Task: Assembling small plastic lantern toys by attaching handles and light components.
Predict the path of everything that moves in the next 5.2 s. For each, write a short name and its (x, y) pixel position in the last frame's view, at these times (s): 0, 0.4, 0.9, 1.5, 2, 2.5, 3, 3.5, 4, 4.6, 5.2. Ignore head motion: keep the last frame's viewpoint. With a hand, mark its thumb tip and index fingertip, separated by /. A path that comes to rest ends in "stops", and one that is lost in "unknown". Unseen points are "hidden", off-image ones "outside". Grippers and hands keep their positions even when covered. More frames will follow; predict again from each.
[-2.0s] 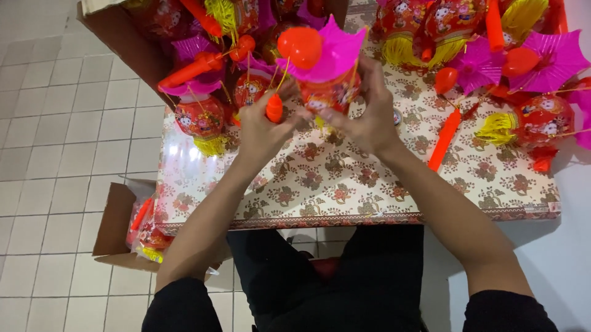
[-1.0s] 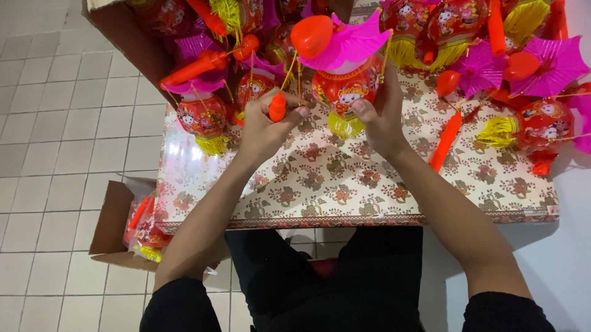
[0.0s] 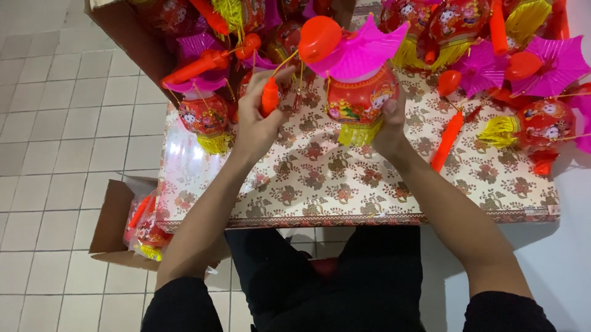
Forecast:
red lantern with pink roof and yellow fringe: (361, 88) (364, 87) (327, 89) (282, 77) (296, 83) (283, 74) (290, 81) (294, 84) (275, 80) (254, 69) (280, 78)
orange lantern handle stick: (270, 97) (278, 104) (273, 98) (230, 82) (245, 90) (232, 83) (241, 84) (242, 96) (223, 89) (207, 78) (231, 82)
left hand: (279, 120)/(292, 71) (306, 111)/(303, 99) (305, 116)/(283, 96) (264, 95)/(243, 77) (282, 110)/(251, 87) (258, 97)/(247, 79) (248, 98)/(256, 80) (284, 118)/(253, 94) (254, 109)/(240, 84) (210, 85)/(221, 64) (240, 90)/(246, 81)
right hand: (388, 105)/(375, 61) (405, 94)/(382, 61) (334, 122)/(335, 64) (311, 126)/(307, 133) (317, 133)/(310, 138) (308, 141)/(310, 132) (312, 137)/(316, 136) (318, 132)/(316, 140) (306, 143)/(320, 126) (305, 164)/(311, 160) (308, 140)/(317, 141)

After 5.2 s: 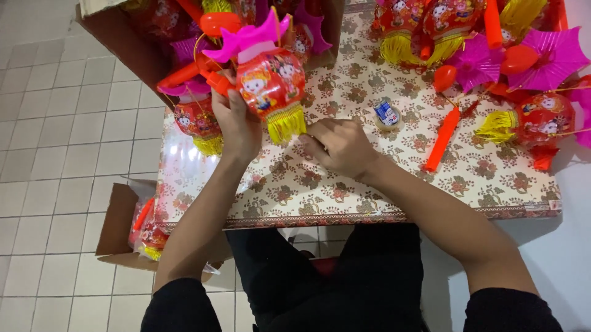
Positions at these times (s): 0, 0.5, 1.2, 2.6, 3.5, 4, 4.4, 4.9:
red lantern with pink roof and yellow fringe: (270, 78) (293, 95) (280, 86) (268, 74) (274, 80) (305, 95) (354, 74) outside
orange lantern handle stick: (221, 84) (240, 96) (220, 99) (218, 90) (219, 93) (257, 99) (329, 94) outside
left hand: (229, 92)/(237, 83) (277, 128)/(257, 97) (276, 117)/(246, 90) (261, 97)/(230, 83) (266, 104)/(234, 85) (290, 110)/(274, 92) (316, 87)/(318, 64) (558, 29)/(531, 6)
right hand: (300, 139)/(310, 140) (304, 143)/(315, 121) (309, 141)/(302, 144) (305, 132)/(294, 126) (319, 113)/(309, 119) (308, 122)/(320, 66) (345, 100)/(385, 49) (573, 48)/outside

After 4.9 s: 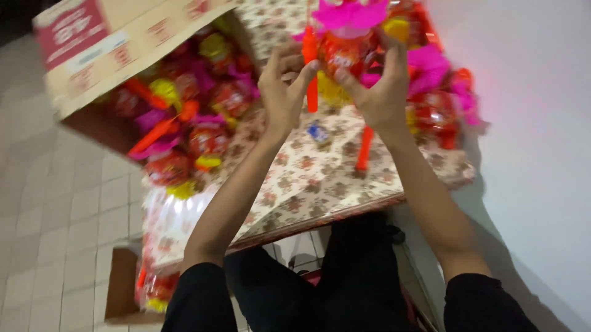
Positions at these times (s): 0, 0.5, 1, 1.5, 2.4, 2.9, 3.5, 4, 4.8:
red lantern with pink roof and yellow fringe: (349, 46) (375, 28) (350, 20) (340, 25) (351, 29) stops
orange lantern handle stick: (311, 69) (354, 47) (328, 17) (293, 33) (290, 43) stops
red lantern with pink roof and yellow fringe: (209, 138) (209, 138) (209, 138) (209, 138) (110, 153) (93, 138) (236, 70) (197, 128) (208, 124)
orange lantern handle stick: (154, 136) (154, 136) (154, 136) (154, 136) (154, 136) outside (92, 123) (113, 138) (157, 144)
left hand: (318, 62)/(304, 49) (352, 37)/(333, 17) (340, 38)/(331, 22) (298, 78)/(294, 70) (147, 155)/(150, 150) (190, 142)/(159, 128) (196, 121)/(182, 109) (191, 128)/(204, 133) (217, 138)/(223, 129)
right hand: (339, 68)/(376, 30) (369, 36)/(391, 11) (350, 48)/(375, 12) (327, 53)/(336, 39) (205, 146)/(154, 133) (223, 104)/(202, 80) (309, 60)/(264, 50) (249, 144)/(225, 112) (227, 146)/(234, 123)

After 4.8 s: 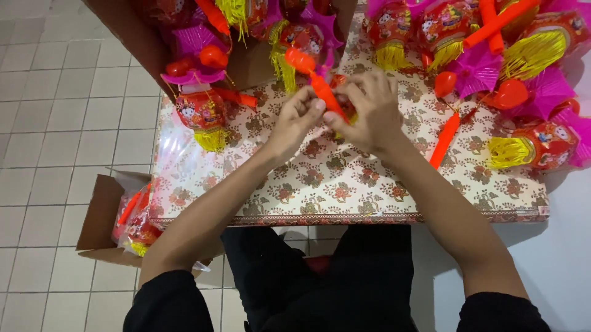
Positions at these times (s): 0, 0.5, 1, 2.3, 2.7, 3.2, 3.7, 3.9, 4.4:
left hand: (324, 104)/(332, 96) (328, 113)/(316, 97) (324, 107)/(323, 95) (319, 98)/(319, 88) (322, 100)/(318, 86) (324, 103)/(320, 89) stops
right hand: (326, 117)/(339, 93) (340, 104)/(340, 87) (335, 111)/(334, 102) (335, 113)/(340, 84) (342, 106)/(346, 88) (338, 109)/(341, 93) (334, 109)/(336, 93) stops

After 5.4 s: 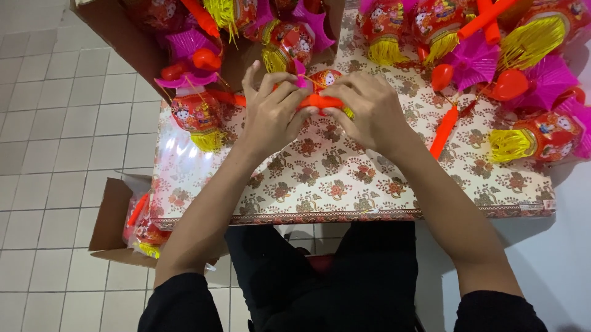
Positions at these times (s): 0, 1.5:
left hand: (319, 106)/(311, 91) (325, 114)/(326, 91)
right hand: (323, 111)/(326, 95) (368, 67)/(363, 66)

